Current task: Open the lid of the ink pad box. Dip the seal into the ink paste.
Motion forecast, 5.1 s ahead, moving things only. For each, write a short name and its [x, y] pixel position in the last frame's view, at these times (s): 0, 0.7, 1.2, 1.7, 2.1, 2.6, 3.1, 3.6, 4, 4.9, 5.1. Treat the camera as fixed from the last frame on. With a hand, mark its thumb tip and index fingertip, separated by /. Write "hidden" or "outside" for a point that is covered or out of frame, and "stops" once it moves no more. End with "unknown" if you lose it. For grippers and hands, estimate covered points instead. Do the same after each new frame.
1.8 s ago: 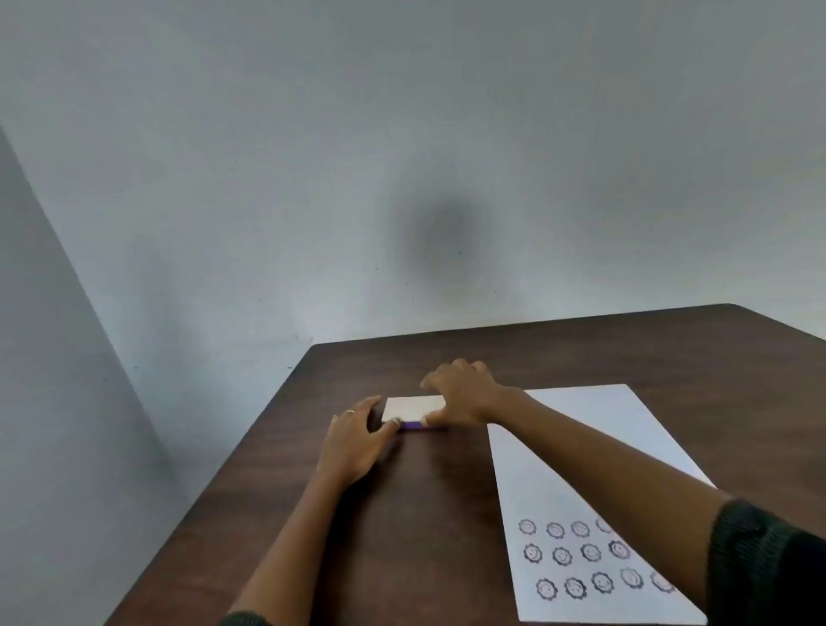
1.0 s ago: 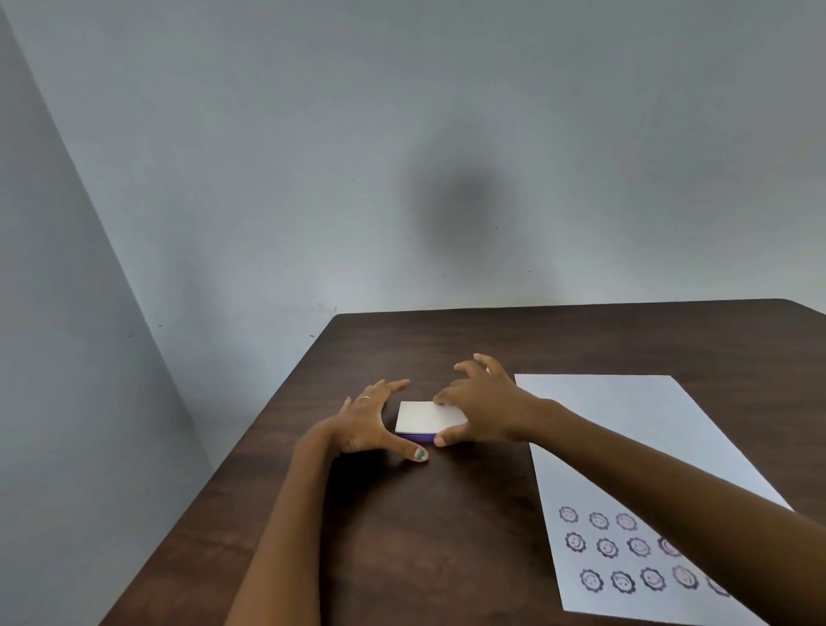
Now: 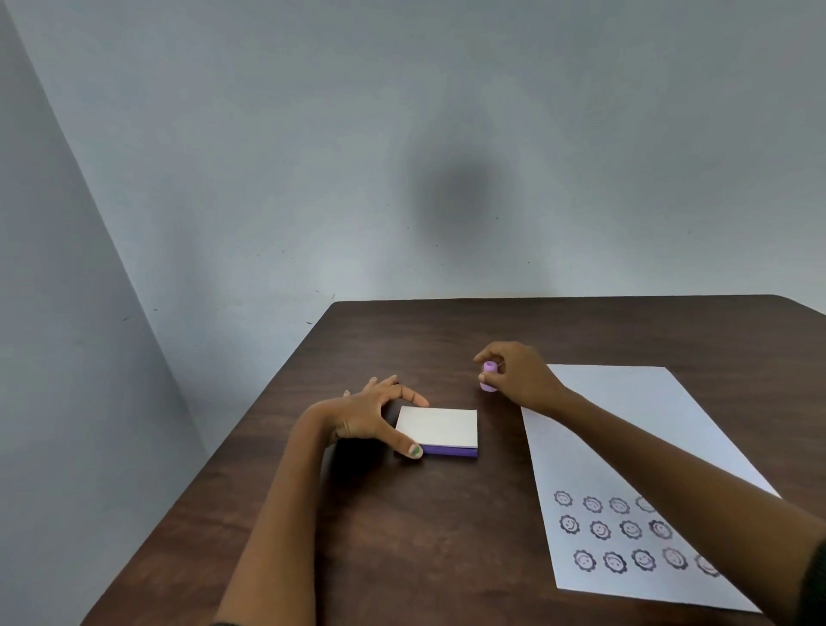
small pink stamp: [489, 376] [502, 420] [502, 423] [502, 426] [502, 426] [502, 426] [502, 422] [530, 369] [525, 372] [559, 357] [556, 363]
pink stamp cap with yellow smiley: hidden hidden hidden hidden hidden hidden hidden [521, 366] [517, 370] [514, 425] [514, 425]
left hand: [420, 455]/[430, 408] [416, 461]/[430, 410] [413, 462]/[427, 413] [416, 460]/[412, 387] [418, 457]/[413, 377] [417, 455]/[405, 370] [439, 423]/[416, 361] [530, 380]/[522, 352] [518, 371]/[519, 352] [520, 413]/[509, 376] [454, 439]/[444, 373]
right hand: [482, 372]/[478, 361] [477, 435]/[474, 399] [454, 445]/[443, 401] [456, 371]/[471, 394] [459, 359]/[450, 369] [442, 366]/[435, 366] [486, 434]/[482, 417] [543, 370]/[528, 351] [541, 369]/[526, 356] [555, 351]/[570, 342] [551, 356]/[562, 346]

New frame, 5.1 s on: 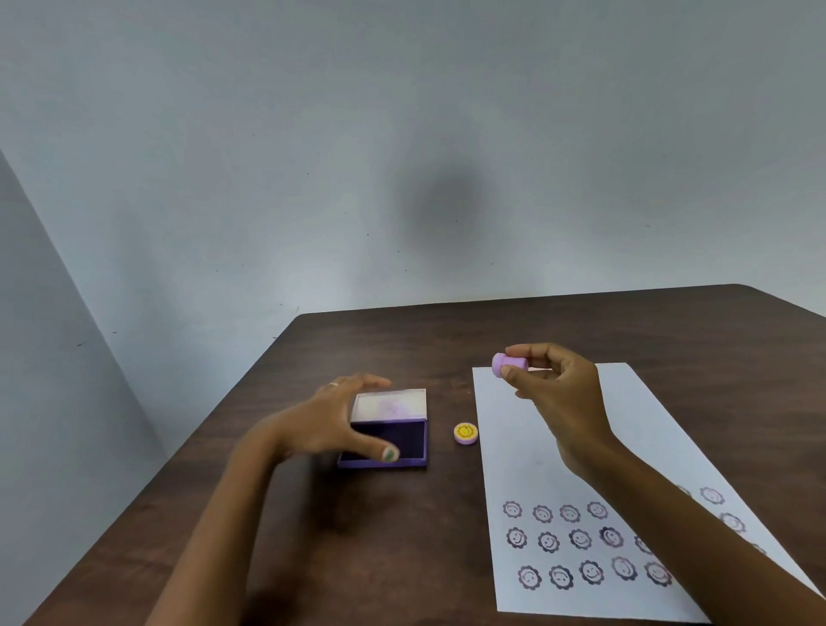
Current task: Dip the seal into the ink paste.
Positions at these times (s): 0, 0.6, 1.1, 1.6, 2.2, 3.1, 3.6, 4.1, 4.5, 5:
small pink stamp: [508, 365] [462, 395] [362, 423] [357, 436] [359, 438] [358, 438] [359, 439] [358, 440] [359, 439] [361, 426]
left hand: [399, 452]/[395, 382] [356, 474]/[367, 418] stops
right hand: [498, 359]/[510, 347] [453, 394]/[465, 364] [350, 423]/[351, 407] [343, 438]/[345, 424] [363, 442]/[348, 427] [382, 448]/[351, 421] [386, 450]/[353, 423] [359, 444]/[347, 427] [346, 437]/[350, 429] [349, 421]/[352, 410]

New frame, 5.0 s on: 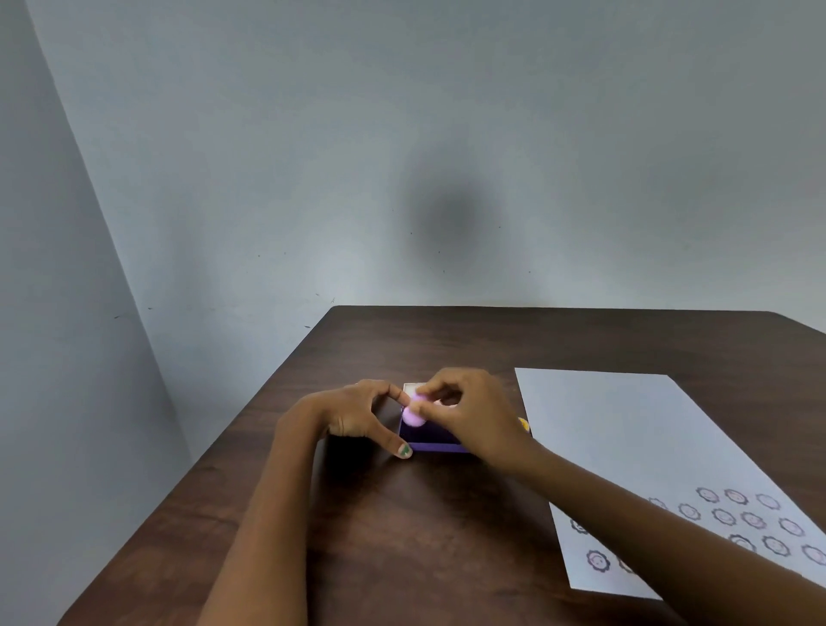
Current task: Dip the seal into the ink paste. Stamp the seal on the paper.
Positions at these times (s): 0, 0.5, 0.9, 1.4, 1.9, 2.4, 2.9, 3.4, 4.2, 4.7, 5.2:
small pink stamp: [417, 410] [480, 356] [508, 350] [680, 348] [702, 438] [692, 471] [691, 474] [690, 479] stops
left hand: [409, 452]/[416, 406] [417, 445]/[417, 397] [427, 430]/[418, 382] [549, 417]/[513, 355] [656, 536]/[615, 430] [655, 531]/[616, 432] stops
right hand: [413, 403]/[414, 393] [490, 359]/[474, 354] [521, 354]/[510, 344] [705, 347]/[691, 335] [711, 435]/[691, 410] [689, 469]/[669, 441] [690, 474]/[669, 448] [690, 479]/[668, 454] [728, 485]/[678, 459] [738, 491]/[678, 459] [745, 491]/[683, 459]

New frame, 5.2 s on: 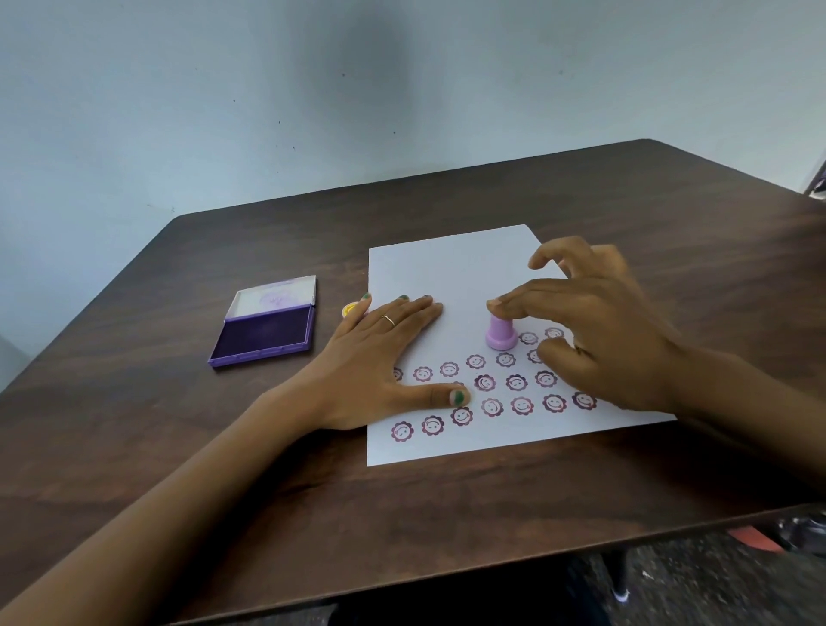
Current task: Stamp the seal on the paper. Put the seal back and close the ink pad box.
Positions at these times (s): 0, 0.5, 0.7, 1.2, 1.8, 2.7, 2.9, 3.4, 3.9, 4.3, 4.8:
small pink stamp: [501, 330] [500, 331] [501, 332] [542, 265] [411, 195] [414, 218] [415, 217] [376, 221] [358, 237] [362, 244] [361, 250]
pink stamp cap with yellow smiley: [350, 310] [350, 310] [350, 310] [350, 310] [350, 310] [345, 290] [340, 260] [338, 243] [349, 245] [348, 251] [353, 257]
left hand: [457, 389]/[445, 295] [457, 389]/[445, 295] [458, 390]/[445, 296] [456, 392]/[446, 295] [356, 288]/[352, 260] [360, 286]/[350, 285] [345, 255]/[347, 244] [328, 241]/[337, 228] [337, 250]/[344, 230] [341, 254]/[344, 235] [345, 254]/[346, 228]
right hand: [547, 329]/[500, 309] [502, 322]/[493, 309] [502, 325]/[495, 311] [560, 250]/[549, 251] [430, 180]/[417, 185] [428, 202]/[420, 210] [428, 204]/[420, 211] [402, 219]/[393, 206] [384, 241]/[378, 215] [382, 247]/[376, 221] [378, 253]/[373, 226]

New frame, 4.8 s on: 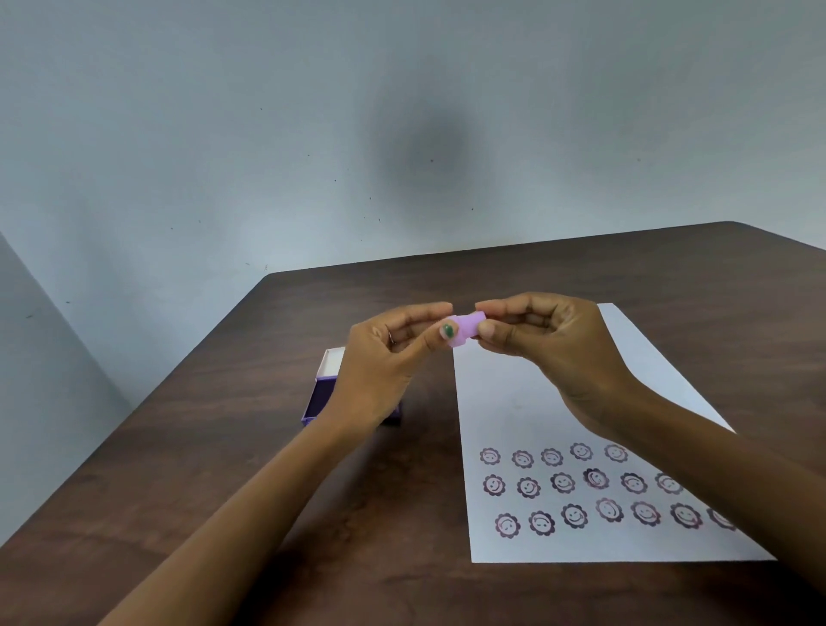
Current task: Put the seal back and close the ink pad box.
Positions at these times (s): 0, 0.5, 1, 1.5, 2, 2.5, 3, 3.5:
purple ink pad box with white lid: [327, 388] [327, 388] [327, 388] [327, 388] [327, 388] [325, 387] [306, 395] [279, 411]
small pink stamp: [470, 325] [465, 346] [438, 352] stops
pink stamp cap with yellow smiley: [456, 330] [456, 356] [433, 368] hidden hidden hidden hidden hidden
left hand: [451, 327]/[449, 301] [353, 348]/[325, 326] [345, 420]/[334, 330] [349, 426]/[337, 330] [351, 424]/[336, 329] [352, 421]/[327, 321] [356, 415]/[315, 314] [343, 415]/[358, 365]
right hand: [483, 329]/[478, 302] [468, 339]/[468, 322] [428, 348]/[430, 334] [379, 317]/[379, 323] [368, 331]/[366, 336] [359, 326]/[366, 332] [346, 340]/[348, 341] [333, 389]/[337, 383]

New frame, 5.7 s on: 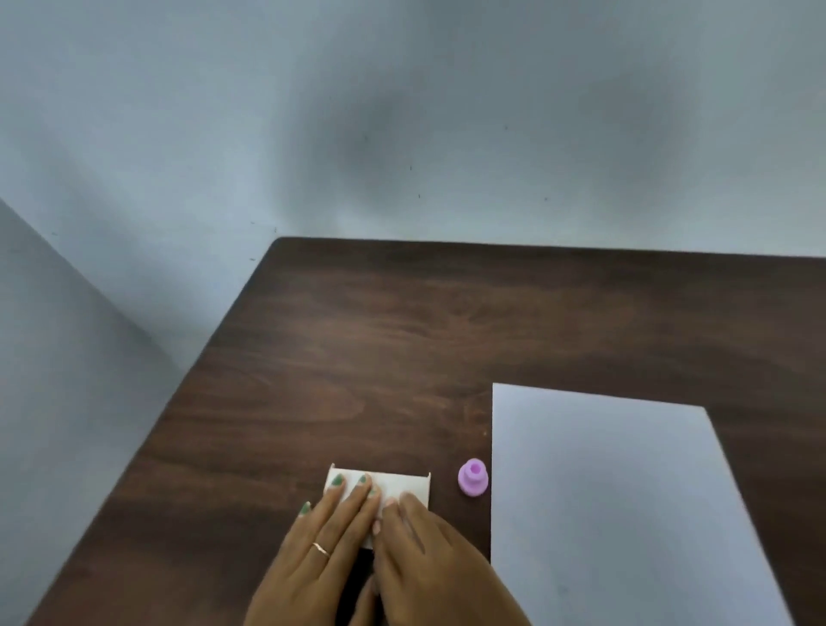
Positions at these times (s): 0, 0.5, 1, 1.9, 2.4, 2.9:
purple ink pad box with white lid: hidden [367, 501] [363, 501] [384, 380] [384, 386] [384, 386]
small pink stamp: [474, 476] [474, 476] [474, 476] [473, 478] [473, 479] [467, 409]

